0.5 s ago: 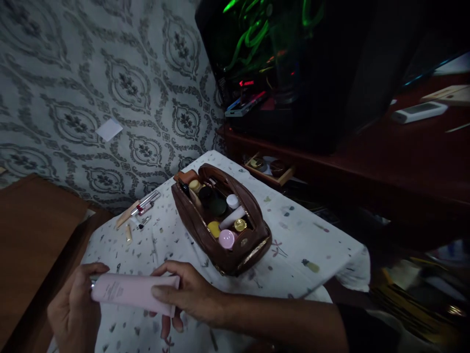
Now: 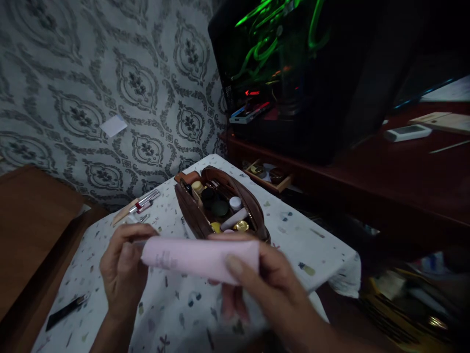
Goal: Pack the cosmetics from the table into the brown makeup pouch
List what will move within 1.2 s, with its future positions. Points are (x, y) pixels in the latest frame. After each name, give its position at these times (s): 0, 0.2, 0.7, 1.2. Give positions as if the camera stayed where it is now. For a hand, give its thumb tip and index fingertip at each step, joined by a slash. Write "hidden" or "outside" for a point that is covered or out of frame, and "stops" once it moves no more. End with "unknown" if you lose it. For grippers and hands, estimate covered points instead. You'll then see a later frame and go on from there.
pink cosmetic tube: (197, 258) (251, 191) (213, 189) (203, 198)
right hand: (225, 254)/(206, 245) (273, 182)/(258, 187) (211, 184)/(221, 191) (201, 190)/(203, 195)

